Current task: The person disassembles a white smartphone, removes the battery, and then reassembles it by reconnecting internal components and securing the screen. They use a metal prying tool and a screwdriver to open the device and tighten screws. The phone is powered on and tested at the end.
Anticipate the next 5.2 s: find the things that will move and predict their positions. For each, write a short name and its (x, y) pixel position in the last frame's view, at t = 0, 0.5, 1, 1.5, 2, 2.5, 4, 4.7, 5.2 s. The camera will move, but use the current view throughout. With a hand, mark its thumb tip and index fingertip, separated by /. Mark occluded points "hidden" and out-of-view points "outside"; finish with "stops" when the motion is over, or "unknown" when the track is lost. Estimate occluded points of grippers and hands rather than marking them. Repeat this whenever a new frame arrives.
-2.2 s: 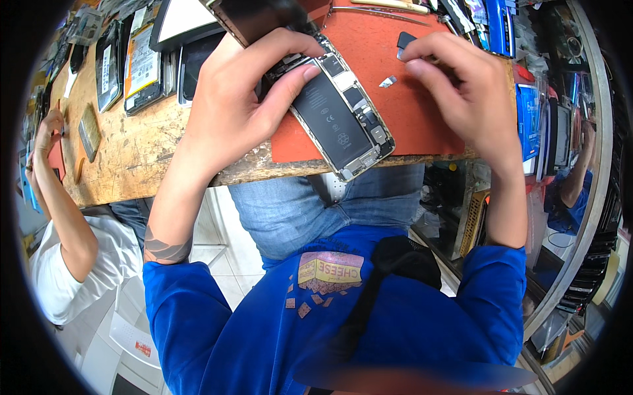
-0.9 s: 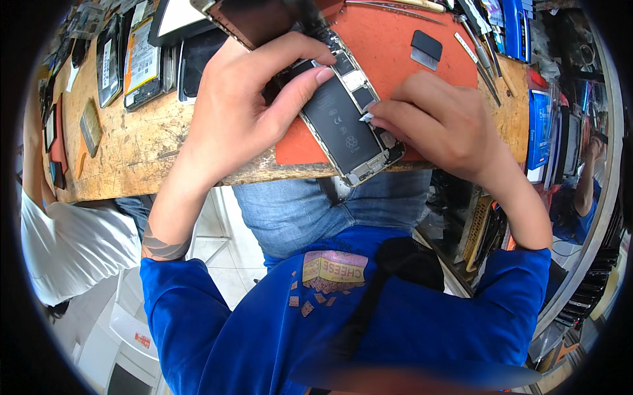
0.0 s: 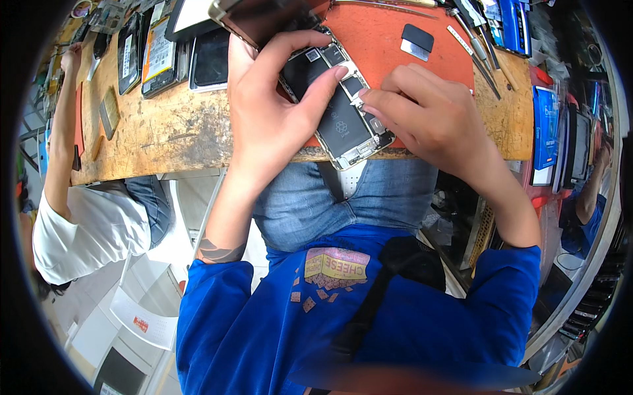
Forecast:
white smartphone: (334, 102) (343, 107) (345, 105) (346, 105) (346, 104) (346, 106) (341, 106) (345, 107) (347, 109)
brass precision screwdriver: hidden (479, 81) (439, 80) (425, 86) (421, 86) (429, 71) (404, 54) (417, 75) (412, 74)
left hand: (334, 73)/(320, 40) (348, 87)/(333, 41) (348, 93)/(340, 37) (351, 93)/(339, 34) (350, 93)/(340, 32) (344, 83)/(334, 45) (335, 85)/(329, 60) (346, 96)/(330, 39) (343, 97)/(329, 39)
right hand: (385, 114)/(379, 102) (457, 66)/(448, 35) (475, 72)/(465, 57) (437, 78)/(438, 62) (433, 75)/(432, 61) (463, 47)/(445, 31) (436, 39)/(422, 13) (433, 53)/(431, 20) (410, 53)/(410, 25)

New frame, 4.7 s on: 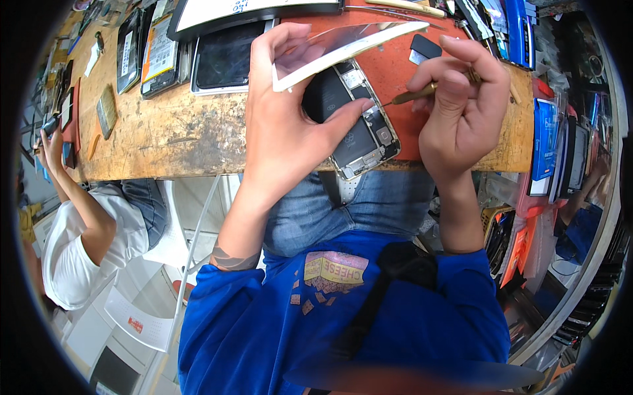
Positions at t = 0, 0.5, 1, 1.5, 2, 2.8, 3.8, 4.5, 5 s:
brass precision screwdriver: (428, 90) (423, 89) (406, 101) (412, 93) (406, 90) outside (462, 76) (421, 78) (417, 77)
left hand: (351, 104)/(339, 47) (349, 105)/(338, 46) (350, 105)/(342, 47) (350, 102)/(341, 45) (354, 104)/(342, 43) (344, 84)/(331, 51) (348, 76)/(338, 52) (343, 95)/(339, 63) (340, 90)/(337, 73)
right hand: (446, 70)/(444, 35) (422, 68)/(424, 38) (397, 105)/(388, 70) (406, 97)/(394, 62) (399, 94)/(384, 61) outside (481, 60)/(494, 41) (425, 66)/(450, 43) (421, 66)/(443, 43)

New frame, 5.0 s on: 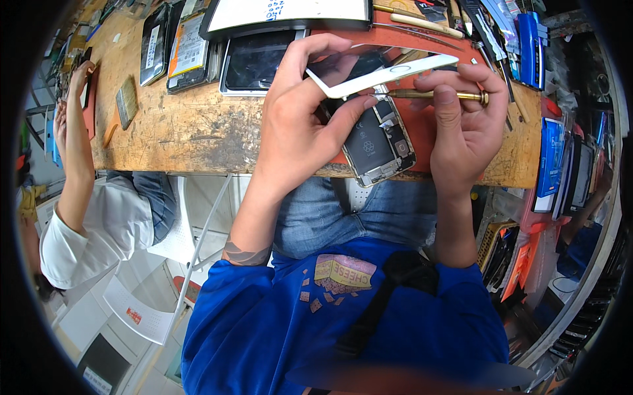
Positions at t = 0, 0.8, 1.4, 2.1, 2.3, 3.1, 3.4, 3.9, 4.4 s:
brass precision screwdriver: (435, 95) (435, 93) (456, 118) (434, 120) (416, 118) (422, 115) (412, 117) (416, 112) (459, 85)
left hand: (362, 102)/(361, 86) (361, 102)/(360, 85) (362, 108)/(357, 67) (360, 104)/(361, 66) (358, 97)/(371, 65) (356, 86)/(358, 61) (354, 83)/(350, 58) (350, 80)/(346, 57) (351, 81)/(351, 59)
right hand: (440, 85)/(460, 64) (440, 83)/(458, 63) (452, 105)/(494, 77) (407, 117)/(429, 82) (410, 129)/(402, 94) (421, 117)/(408, 82) (414, 110)/(398, 72) (428, 107)/(407, 70) (449, 77)/(453, 59)

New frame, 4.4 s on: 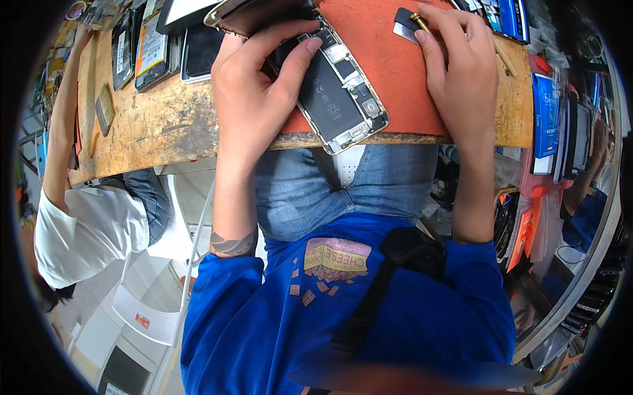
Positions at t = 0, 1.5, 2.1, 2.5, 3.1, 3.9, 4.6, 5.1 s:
white smartphone: (331, 91) (332, 85) (325, 79) (306, 62) (324, 130) (333, 167) (347, 131) (349, 51)
brass precision screwdriver: (431, 38) (452, 56) stops
left hand: (312, 48)/(309, 26) (314, 31)/(311, 10) (308, 37)/(302, 7) outside/(288, 3) (248, 156)/(277, 97) (302, 179)/(313, 135) (329, 100)/(331, 82) (302, 46)/(328, 38)
right hand: (420, 32)/(421, 11) (347, 153)/(371, 136) (345, 145)/(365, 113) (355, 130)/(382, 78) (408, 139)/(441, 155) (389, 186)/(388, 131) (384, 126)/(378, 116) (384, 74)/(362, 98)

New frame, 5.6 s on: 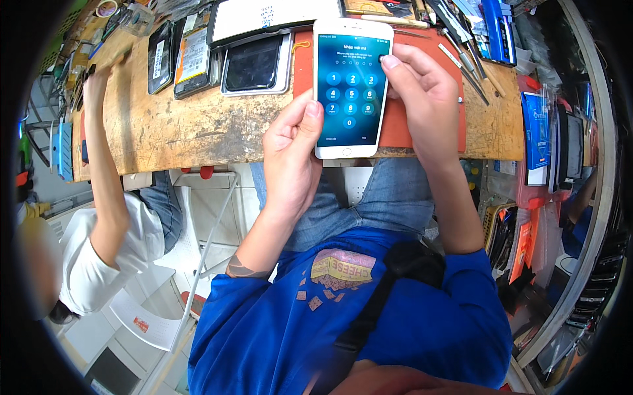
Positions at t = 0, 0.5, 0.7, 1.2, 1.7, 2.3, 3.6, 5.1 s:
white smartphone: (351, 89) (365, 100) (366, 107) (342, 88) (336, 98) (100, 176) (66, 129) (74, 125)
left hand: (313, 99)/(333, 83) (325, 98)/(357, 79) (334, 102)/(352, 85) (331, 93)/(327, 73) (333, 98)/(334, 78) (264, 116)/(262, 79) (105, 100)/(105, 93) (103, 105)/(103, 101)
right hand: (383, 59)/(375, 48) (357, 70)/(377, 41) (391, 50)/(388, 35) (363, 86)/(366, 71) (353, 93)/(351, 81) (272, 50)/(271, 33) (310, 34)/(317, 42) (310, 45)/(318, 47)

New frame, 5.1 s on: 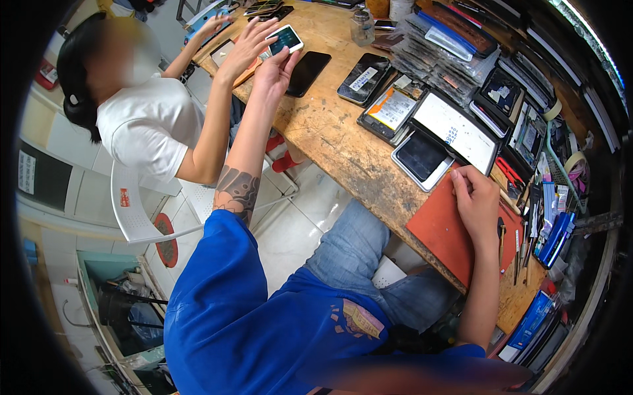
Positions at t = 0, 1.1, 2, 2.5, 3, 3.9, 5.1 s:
white smartphone: (283, 40) outside stops
left hand: (285, 47)/(285, 44) (335, 83)/(334, 77) (343, 89)/(344, 87) (344, 90)/(346, 90) stops
right hand: (455, 173)/(456, 177) (448, 180)/(452, 183) (446, 182)/(450, 184) stops

